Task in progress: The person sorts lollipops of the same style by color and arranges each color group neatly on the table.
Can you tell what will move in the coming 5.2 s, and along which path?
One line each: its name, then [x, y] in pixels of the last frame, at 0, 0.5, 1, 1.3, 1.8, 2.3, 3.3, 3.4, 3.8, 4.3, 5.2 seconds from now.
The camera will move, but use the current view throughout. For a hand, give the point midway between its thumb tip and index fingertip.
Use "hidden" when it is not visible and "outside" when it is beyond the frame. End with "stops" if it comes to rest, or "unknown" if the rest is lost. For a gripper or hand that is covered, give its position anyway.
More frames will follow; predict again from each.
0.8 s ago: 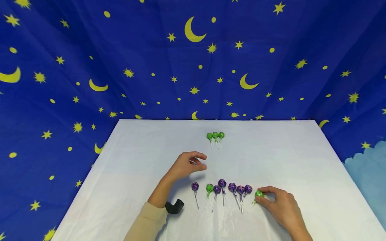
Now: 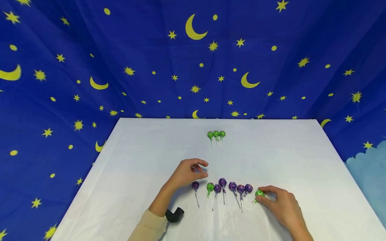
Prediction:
green lollipop: [259, 194] [259, 194] [259, 194] [259, 194] [258, 194] [260, 187] [251, 168] [250, 166] [247, 161] [241, 154] [235, 143]
left hand: [206, 170] [210, 181] [211, 188] stops
right hand: [256, 195] [255, 194] [256, 195] [256, 194] [256, 194] [258, 187] [249, 167] [248, 165] [245, 159] [240, 153] [234, 143]

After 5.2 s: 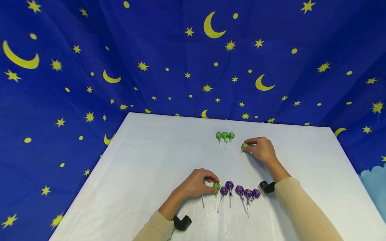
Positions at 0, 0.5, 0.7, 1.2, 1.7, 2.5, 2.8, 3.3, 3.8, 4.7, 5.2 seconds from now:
green lollipop: [245, 146] [240, 141] [239, 141] [237, 137] stops
right hand: [243, 145] [239, 140] [238, 138] [236, 136] [237, 136] [239, 137] [236, 142] [237, 147] [238, 153] [242, 171] [249, 179]

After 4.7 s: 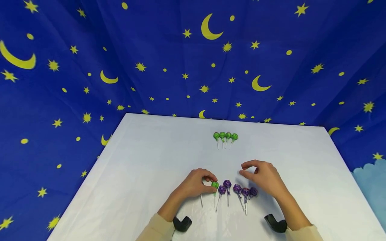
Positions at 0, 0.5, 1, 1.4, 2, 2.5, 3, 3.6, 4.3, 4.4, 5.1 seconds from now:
green lollipop: [215, 185] [215, 185] [215, 185] [216, 185] [215, 185] [214, 184] [210, 173] [208, 156] [209, 144] [209, 143] [210, 139]
left hand: [215, 186] [215, 186] [216, 186] [216, 185] [215, 186] [215, 185] [210, 174] [208, 156] [208, 144] [209, 144] [210, 139]
right hand: [240, 170] [246, 178] [251, 185] [252, 190] stops

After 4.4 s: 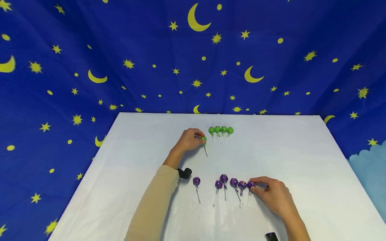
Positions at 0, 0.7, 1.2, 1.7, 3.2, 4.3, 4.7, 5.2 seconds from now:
green lollipop: [203, 139] [205, 135] [205, 132] stops
left hand: [204, 140] [205, 135] [205, 131] [205, 130] [199, 153] [200, 183] stops

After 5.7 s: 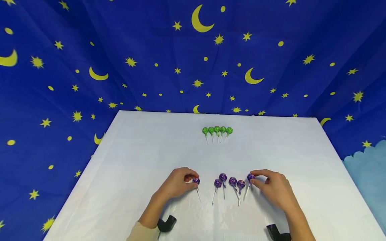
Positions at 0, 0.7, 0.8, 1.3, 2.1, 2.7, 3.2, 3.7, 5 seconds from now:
purple lollipop: [250, 177] [233, 159] [231, 157] [226, 150] [220, 145] stops
right hand: [249, 177] [232, 159] [230, 157] [224, 149] [219, 144] [218, 144] [222, 144] [224, 148] [236, 175]

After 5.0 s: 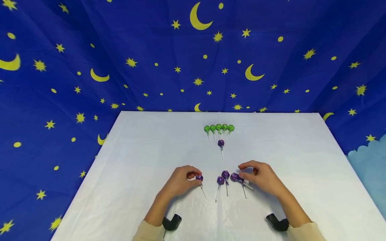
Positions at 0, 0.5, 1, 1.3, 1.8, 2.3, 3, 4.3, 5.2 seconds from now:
purple lollipop: [199, 178] [200, 178] [200, 177] [202, 175] [205, 168] [207, 160] [210, 147] [215, 142] [215, 143]
left hand: [200, 179] [200, 179] [200, 178] [203, 176] [206, 168] [208, 161] [211, 147] [215, 142] [213, 146]

